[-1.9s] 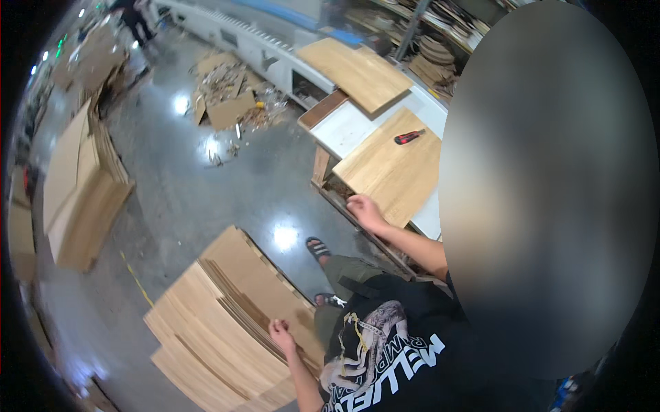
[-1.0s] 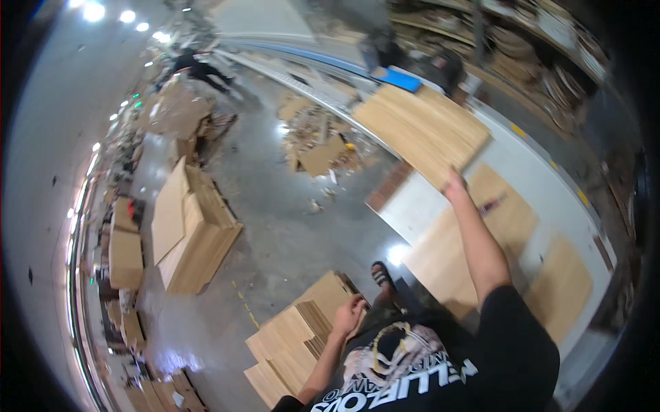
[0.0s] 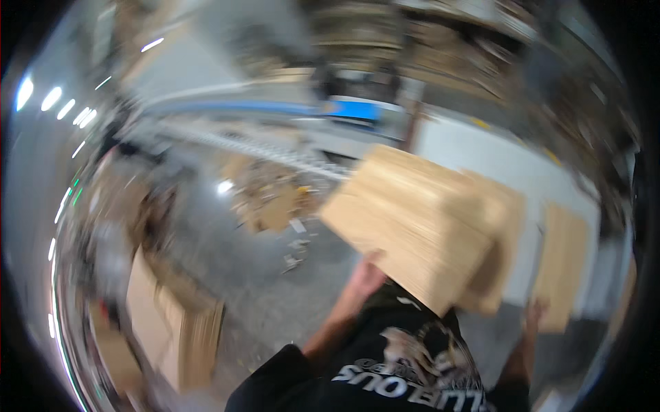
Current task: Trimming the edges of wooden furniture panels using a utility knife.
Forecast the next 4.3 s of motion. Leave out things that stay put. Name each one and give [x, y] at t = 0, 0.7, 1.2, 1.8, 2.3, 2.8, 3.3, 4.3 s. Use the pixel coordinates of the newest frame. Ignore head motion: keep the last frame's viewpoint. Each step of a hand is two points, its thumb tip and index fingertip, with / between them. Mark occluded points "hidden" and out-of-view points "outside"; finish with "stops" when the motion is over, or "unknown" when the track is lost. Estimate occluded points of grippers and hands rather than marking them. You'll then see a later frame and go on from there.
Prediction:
wide light oak panel: [410, 225] [456, 259] [532, 267] [546, 284] [558, 277] [536, 291] [457, 347] outside
left hand: [378, 251]/[385, 247] [433, 294]/[424, 274] [483, 299]/[469, 269] [498, 296]/[491, 258] [463, 279]/[461, 282] [410, 301]/[408, 282] [339, 358]/[346, 341] [420, 411]/[428, 401]
right hand: [524, 305]/[535, 298] [496, 239]/[483, 228] [527, 239]/[515, 232] [544, 256]/[533, 252] [563, 270]/[553, 262] [566, 275]/[553, 267] [530, 290]/[513, 274] [362, 371]/[362, 367]

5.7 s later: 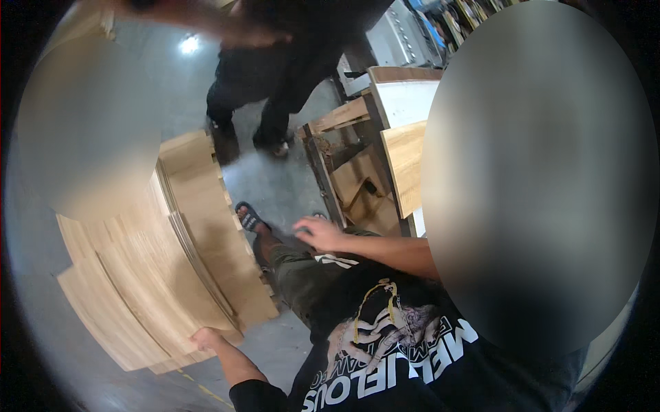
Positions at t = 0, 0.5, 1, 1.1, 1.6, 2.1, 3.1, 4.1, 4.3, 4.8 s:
wide light oak panel: [150, 266] [170, 288] stops
small stack of light oak panels: [459, 247] [459, 247] [446, 252] [447, 251] [442, 265] [443, 261] [437, 235] stops
left hand: [190, 339]/[203, 347] [236, 231]/[232, 235] [394, 253]/[378, 250] [401, 251]/[387, 250] [390, 253]/[373, 255] [382, 254]/[364, 254] [374, 221]/[362, 220] [341, 226]/[339, 228] [322, 246]/[327, 246] [352, 235]/[352, 233]
right hand: [298, 236]/[296, 228] [437, 258]/[442, 257] [417, 287]/[406, 285] [420, 286]/[407, 283] [385, 300]/[372, 299] [447, 247]/[447, 245] [443, 222]/[430, 225] [412, 258]/[422, 254] [406, 254]/[420, 248] unknown

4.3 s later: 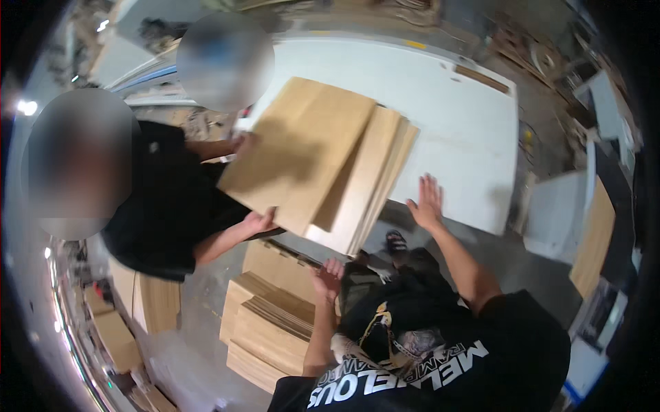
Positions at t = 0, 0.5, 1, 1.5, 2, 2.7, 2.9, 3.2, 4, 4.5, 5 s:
small stack of light oak panels: [363, 183] [363, 183] [347, 180] [346, 178] [222, 171] stops
long light oak panel: [594, 237] [594, 237] [594, 237] [594, 237] [594, 237] [594, 237] [594, 237] [594, 237] [594, 237] [594, 243] [594, 254]
left hand: [306, 267]/[328, 257] [312, 246]/[334, 233] [319, 254]/[336, 248] [321, 271]/[332, 265] [320, 289]/[323, 287] [327, 250]/[329, 248] [320, 239]/[320, 236] [303, 215]/[306, 215] [359, 259]/[358, 260] [416, 256]/[410, 257] [443, 219]/[433, 217]

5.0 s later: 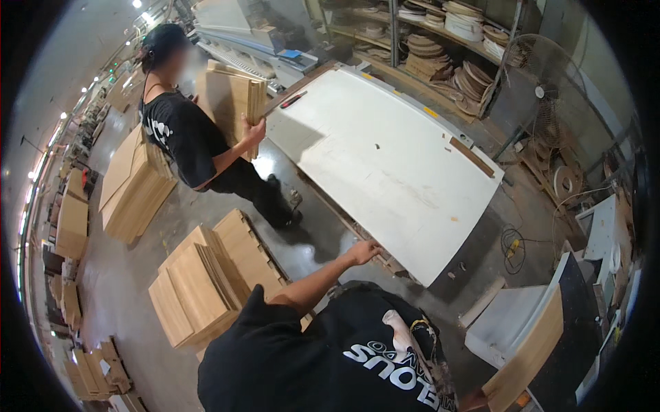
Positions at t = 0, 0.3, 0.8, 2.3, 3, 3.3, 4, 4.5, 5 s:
long light oak panel: [528, 355] [513, 344] [411, 212] [301, 141] [281, 106] [284, 102] [285, 96] stops
left hand: [383, 252]/[378, 250] [394, 246]/[396, 247] [326, 170]/[344, 169] [249, 111]/[254, 106] [269, 103]/[265, 105] [262, 90]/[269, 95] stops
right hand: [482, 395]/[491, 380] [477, 395]/[484, 377] [441, 326]/[448, 305] [359, 178]/[359, 194] [317, 116]/[341, 115] [284, 109]/[290, 104] [288, 103]/[294, 100] stops

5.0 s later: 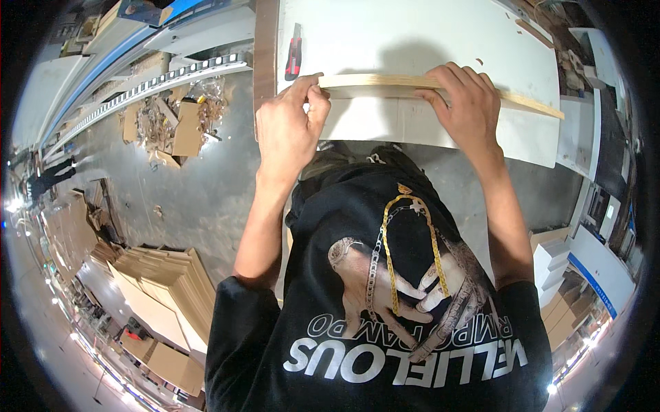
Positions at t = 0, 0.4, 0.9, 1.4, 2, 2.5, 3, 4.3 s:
long light oak panel: [421, 82] [420, 87] [415, 84] [410, 85] [416, 85] [417, 91] [421, 93] [599, 234]
left hand: [316, 87]/[317, 85] [312, 84]/[324, 86] [319, 79]/[332, 85] [314, 82]/[337, 78] [317, 90]/[327, 81] [317, 97]/[323, 85] [318, 94]/[327, 86] [487, 260]/[512, 217]

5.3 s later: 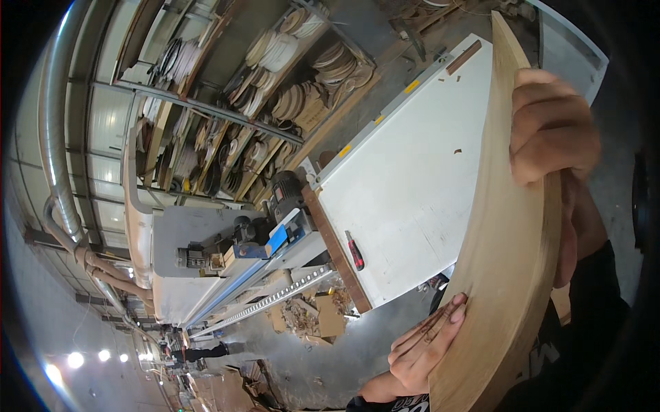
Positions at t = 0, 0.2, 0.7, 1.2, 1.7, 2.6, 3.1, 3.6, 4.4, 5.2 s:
long light oak panel: [507, 242] [523, 229] [546, 233] [550, 234] [534, 223] [520, 233] [511, 223] [509, 215] [511, 223] [518, 211]
right hand: [512, 196]/[524, 157] [529, 198]/[533, 153] [580, 236]/[568, 164] [590, 269]/[573, 172] [547, 221]/[537, 146] unknown

